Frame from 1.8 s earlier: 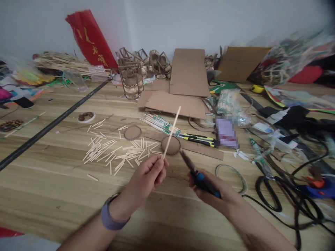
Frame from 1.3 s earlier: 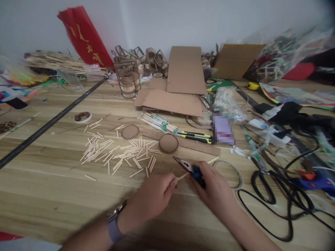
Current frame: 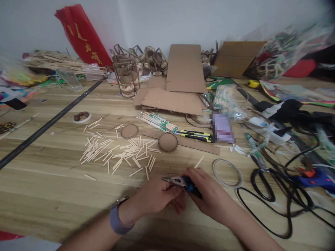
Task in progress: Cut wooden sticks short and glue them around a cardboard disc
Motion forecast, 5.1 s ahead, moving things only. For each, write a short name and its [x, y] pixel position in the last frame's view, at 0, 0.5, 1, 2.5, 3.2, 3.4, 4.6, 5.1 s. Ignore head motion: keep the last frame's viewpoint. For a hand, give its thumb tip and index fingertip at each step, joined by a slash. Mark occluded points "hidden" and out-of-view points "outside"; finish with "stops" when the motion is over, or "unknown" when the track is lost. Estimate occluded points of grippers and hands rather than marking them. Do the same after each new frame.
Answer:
blue-handled needle-nose pliers: [186, 183] [182, 179] [182, 177] [188, 183] stops
thin wooden stick with short cut pieces: [196, 166] [175, 160] [176, 159] [183, 169] stops
left hand: [187, 188]/[183, 203] [179, 173]/[178, 181] [179, 174]/[182, 180] [182, 181]/[181, 192] [182, 179]/[180, 194] [182, 180]/[179, 194] [178, 175]/[181, 189] [179, 176]/[179, 190]
right hand: [189, 188]/[180, 184] [172, 189]/[176, 167] [174, 188]/[176, 166] [185, 198]/[186, 197] [188, 199]/[185, 197] [187, 197]/[184, 197] [186, 198]/[180, 195] [182, 192]/[180, 191]

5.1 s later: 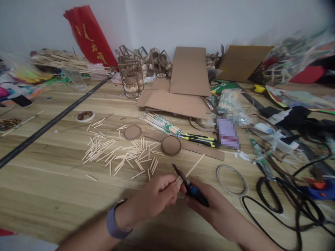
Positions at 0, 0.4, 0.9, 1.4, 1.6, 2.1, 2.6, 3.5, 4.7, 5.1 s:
blue-handled needle-nose pliers: [192, 189] [214, 175] [195, 175] [200, 175] [206, 180] [192, 188] [187, 184] [206, 183] [194, 187] [193, 187]
thin wooden stick with short cut pieces: [187, 175] [191, 173] [185, 183] [184, 186] [177, 177] [179, 173] [180, 169] [177, 168] [182, 179] [182, 179]
left hand: [183, 182]/[183, 196] [183, 181]/[181, 194] [179, 187]/[175, 198] [184, 189]/[180, 202] [182, 175]/[178, 189] [193, 195]/[189, 206] [186, 179]/[184, 186] [181, 173]/[179, 184] [188, 184]/[186, 196] [187, 184]/[185, 198]
right hand: [186, 198]/[183, 197] [203, 174]/[202, 168] [190, 179]/[194, 180] [191, 179]/[198, 184] [195, 183]/[197, 184] [191, 195]/[180, 177] [178, 192]/[183, 166] [201, 192]/[196, 191] [192, 201]/[189, 201] [192, 200]/[190, 200]

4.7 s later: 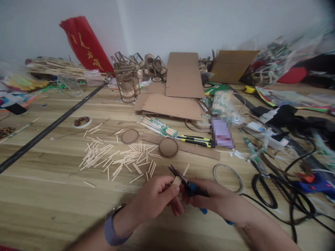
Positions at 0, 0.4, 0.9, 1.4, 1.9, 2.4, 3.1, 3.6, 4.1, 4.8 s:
blue-handled needle-nose pliers: [192, 188] [191, 187] [190, 188] [193, 191] [191, 191] [190, 189] [190, 189] [209, 170] [189, 180] [192, 182]
left hand: [184, 184]/[183, 197] [184, 184]/[183, 199] [183, 184]/[180, 198] [183, 183]/[184, 197] [182, 181]/[182, 197] [179, 181]/[172, 198] [180, 182]/[168, 197] [179, 183]/[179, 193] [180, 193]/[183, 202] [186, 184]/[185, 196]
right hand: [190, 201]/[187, 202] [190, 201]/[188, 201] [188, 196]/[183, 197] [189, 205]/[186, 201] [190, 205]/[186, 201] [184, 199]/[175, 192] [183, 197]/[180, 196] [197, 173]/[195, 165] [191, 182]/[190, 184] [183, 188]/[180, 172]

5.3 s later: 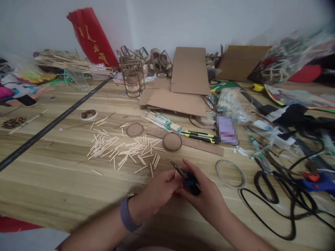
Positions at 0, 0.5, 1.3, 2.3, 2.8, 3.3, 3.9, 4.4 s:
blue-handled needle-nose pliers: [188, 179] [197, 171] [198, 169] [209, 175] [218, 172] [156, 128] [121, 115] [122, 116]
thin wooden stick with short cut pieces: [176, 174] [163, 155] hidden hidden hidden hidden hidden hidden
left hand: [188, 173]/[190, 183] [165, 157]/[165, 166] unknown
right hand: [181, 187]/[181, 160] [186, 178]/[186, 164] [191, 174]/[190, 168] [196, 173]/[192, 167] [215, 166]/[196, 157] [197, 167]/[192, 167] [175, 156]/[168, 133] [174, 163]/[169, 138]

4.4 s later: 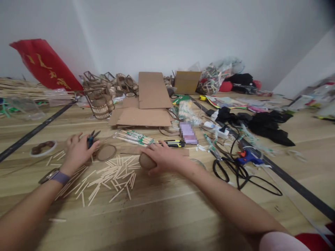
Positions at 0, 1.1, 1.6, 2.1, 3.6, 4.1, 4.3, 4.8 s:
cardboard disc with raised rim: [148, 160] [165, 180] stops
blue hot glue gun: [250, 157] [250, 157] [246, 155] [282, 146] [193, 184] [202, 203] [199, 198] [187, 183]
small white wrapper scrap: hidden hidden hidden hidden hidden [173, 181] [192, 172] [252, 143]
left hand: [98, 142]/[91, 135] [128, 161]/[130, 156] [134, 173]/[141, 168] [131, 187]/[143, 180] [209, 219]/[208, 214] [214, 248]/[213, 240] [210, 243]/[210, 243] [200, 215]/[201, 212]
right hand: [150, 176]/[142, 152] [253, 142]/[253, 141] [235, 154]/[250, 153] [276, 142]/[284, 139] [208, 166]/[200, 159] [185, 176]/[181, 176] [198, 165]/[197, 168] [249, 150]/[253, 155]

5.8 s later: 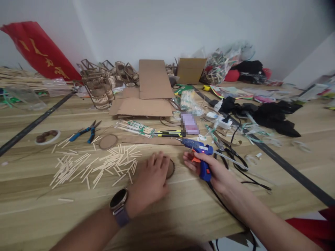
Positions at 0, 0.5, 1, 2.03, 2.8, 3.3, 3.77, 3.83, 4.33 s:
cardboard disc with raised rim: [166, 168] [168, 168] [155, 167] [149, 163] [152, 166] [149, 164] [149, 166] [149, 166] [149, 169]
blue hot glue gun: [202, 153] [193, 150] [187, 150] [193, 164] [193, 165] [192, 164] [190, 166] stops
left hand: [166, 180]/[169, 158] [170, 177]/[170, 153] [165, 178]/[160, 154] [162, 182]/[153, 151] [162, 183]/[159, 155] [160, 178]/[158, 156] [164, 184]/[162, 161] [164, 185]/[162, 163] [164, 188]/[165, 167]
right hand: [192, 153]/[191, 152] [185, 151]/[184, 150] [183, 156]/[179, 157] [182, 170]/[185, 172] [181, 173]/[183, 174] [182, 175]/[184, 174] [188, 176]/[187, 178] [189, 177]/[190, 180] [189, 179]/[193, 182]

